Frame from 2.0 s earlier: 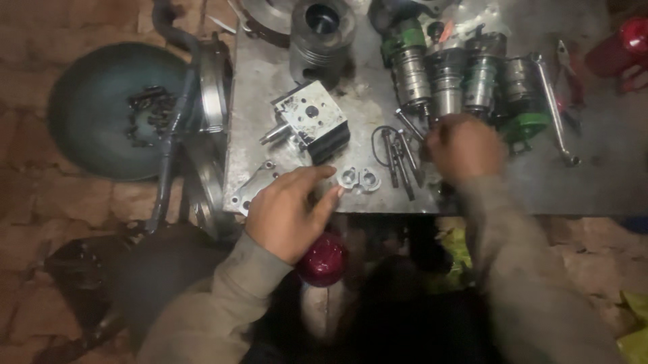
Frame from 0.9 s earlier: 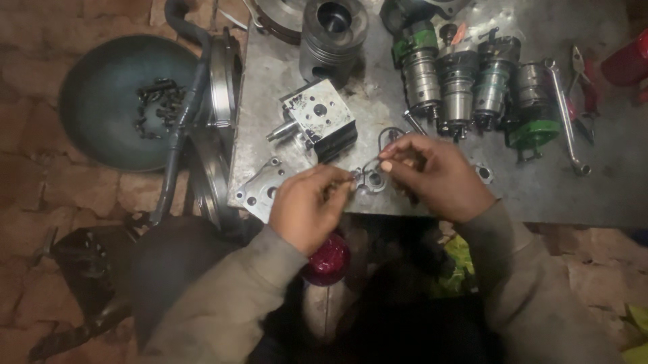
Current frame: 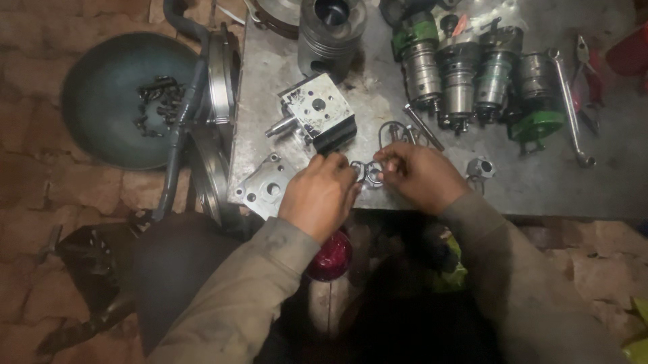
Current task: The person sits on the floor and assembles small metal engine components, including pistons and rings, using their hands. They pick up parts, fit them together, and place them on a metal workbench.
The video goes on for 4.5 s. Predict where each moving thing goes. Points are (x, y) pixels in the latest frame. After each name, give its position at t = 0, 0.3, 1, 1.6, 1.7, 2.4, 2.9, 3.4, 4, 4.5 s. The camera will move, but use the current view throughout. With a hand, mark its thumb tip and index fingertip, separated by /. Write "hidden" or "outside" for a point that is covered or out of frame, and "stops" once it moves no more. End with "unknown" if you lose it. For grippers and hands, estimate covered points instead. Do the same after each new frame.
silver metal bushing: (375, 175) (374, 174) (373, 173) (374, 174) (373, 174) (374, 173) (372, 183) (366, 186) (364, 189) (362, 191)
left hand: (356, 190)/(352, 181) (356, 188)/(351, 169) (356, 185)/(353, 164) (357, 185)/(352, 164) (357, 186)/(351, 165) (363, 184)/(357, 165) (352, 180)/(341, 159) (363, 204)/(349, 147) (350, 201)/(340, 157) (361, 204)/(351, 181)
right hand: (382, 177)/(379, 163) (382, 171)/(376, 163) (375, 177)/(375, 158) (379, 178)/(375, 159) (381, 177)/(377, 160) (385, 165)/(378, 158) (383, 182)/(386, 176) (380, 180)/(381, 180) (379, 177)/(373, 156) (377, 172)/(378, 165)

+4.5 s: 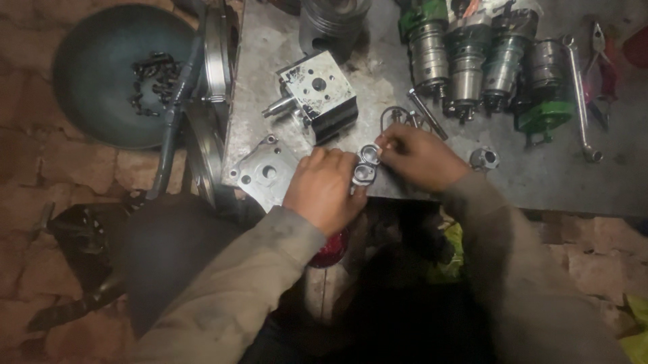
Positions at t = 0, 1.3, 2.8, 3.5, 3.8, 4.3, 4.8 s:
silver metal bushing: (363, 174) (354, 177) (351, 169) stops
left hand: (362, 188)/(352, 164) (355, 189)/(345, 161) (355, 184)/(350, 157) (353, 180)/(346, 158) (345, 175)/(344, 157) stops
right hand: (380, 156)/(381, 149) (367, 172)/(373, 157) (372, 159)/(380, 154) (360, 170)/(376, 152) (360, 167)/(378, 154) (366, 171)/(375, 152) (366, 172)/(377, 150)

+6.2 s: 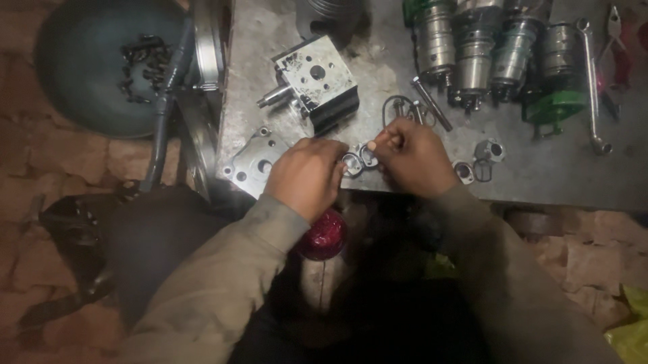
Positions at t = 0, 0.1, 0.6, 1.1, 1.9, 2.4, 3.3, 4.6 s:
thin seal ring: hidden hidden hidden hidden hidden hidden (355, 153) (348, 166)
left hand: (344, 165)/(344, 150) (344, 165)/(345, 150) (344, 165)/(343, 149) (350, 163)/(344, 132) (344, 157)/(333, 130) (345, 166)/(339, 152) (338, 157)/(346, 162) (335, 157)/(335, 150)
right hand: (370, 144)/(379, 145) (370, 145)/(377, 147) (363, 168)/(377, 149) (449, 122)/(453, 101) (437, 124)/(438, 105) (412, 130)/(412, 123) (389, 161)/(383, 143) (384, 168)/(380, 151)

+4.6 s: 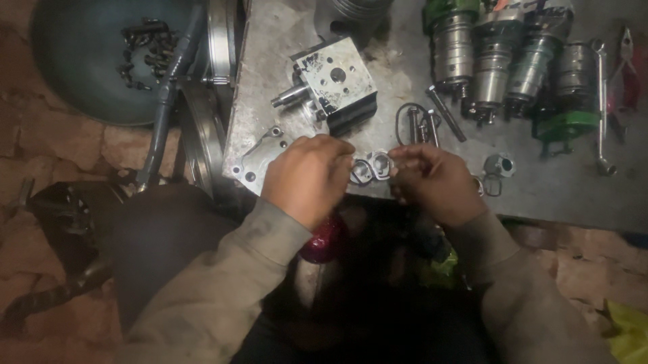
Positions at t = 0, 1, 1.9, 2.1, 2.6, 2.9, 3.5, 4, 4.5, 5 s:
silver metal bushing: (361, 172) hidden (363, 165) (364, 164) (361, 162) (362, 163) (363, 164) (362, 164) (364, 161) (365, 157)
left hand: (349, 162)/(349, 154) (372, 179)/(375, 153) (376, 170)/(371, 148) (373, 165)/(365, 154) (372, 165)/(368, 153) (371, 165)/(373, 153) (374, 170)/(368, 147) (373, 166)/(367, 142) (376, 165)/(374, 156) (378, 157)/(372, 141)
right hand: (394, 174)/(390, 156) (388, 168)/(391, 163) (386, 153)/(392, 160) (385, 154)/(394, 160) (385, 157)/(391, 161) stops

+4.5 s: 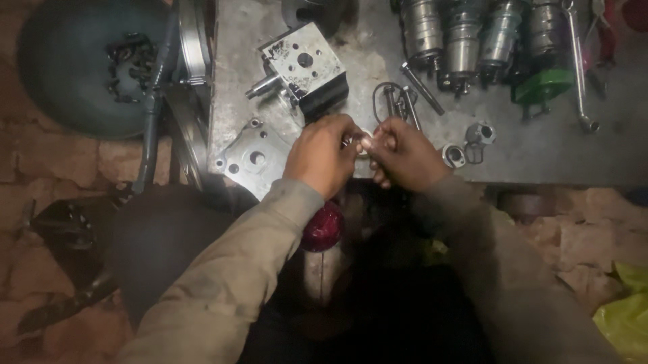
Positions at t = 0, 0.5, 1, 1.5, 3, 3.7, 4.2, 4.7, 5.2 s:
silver metal bushing: (364, 145) (361, 140) (364, 134) (364, 134) (364, 134) (364, 134) (364, 134) (364, 131) (366, 128)
silver metal bushing: (345, 141) (345, 136) (345, 130) (347, 127) (341, 142) (347, 141) stops
left hand: (358, 144)/(355, 136) (357, 135)/(351, 121) (353, 134)/(343, 110) (356, 128)/(346, 108) (338, 156)/(332, 124) (349, 151)/(343, 123) (351, 155)/(342, 124) (350, 152)/(342, 124) (350, 152)/(345, 131)
right hand: (365, 142)/(373, 145) (367, 139)/(377, 137) (426, 94)/(430, 96) (423, 83)/(424, 78) (371, 158)/(359, 151) (383, 130)/(384, 121) (379, 124)/(380, 115) (363, 142)/(365, 119) (355, 137)/(366, 118)

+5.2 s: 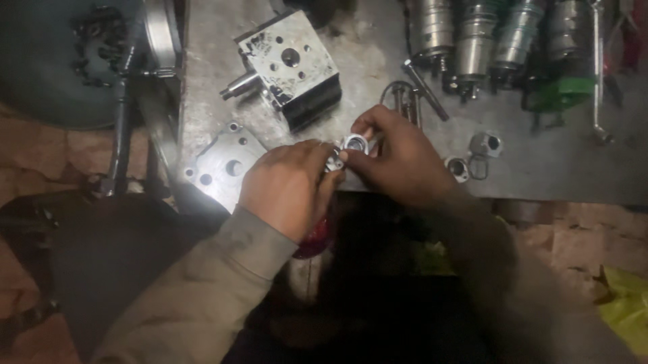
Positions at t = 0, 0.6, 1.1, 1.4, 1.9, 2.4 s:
left hand: (335, 176)/(331, 151) (334, 177)/(328, 151) (332, 178)/(319, 154) (334, 181)/(325, 169) (336, 177)/(327, 157) (344, 175)/(318, 149)
right hand: (342, 158)/(355, 135) (392, 144)/(403, 130) (338, 154)/(356, 137) (340, 153)/(357, 137) (334, 148)/(352, 139) (344, 127)/(360, 121)

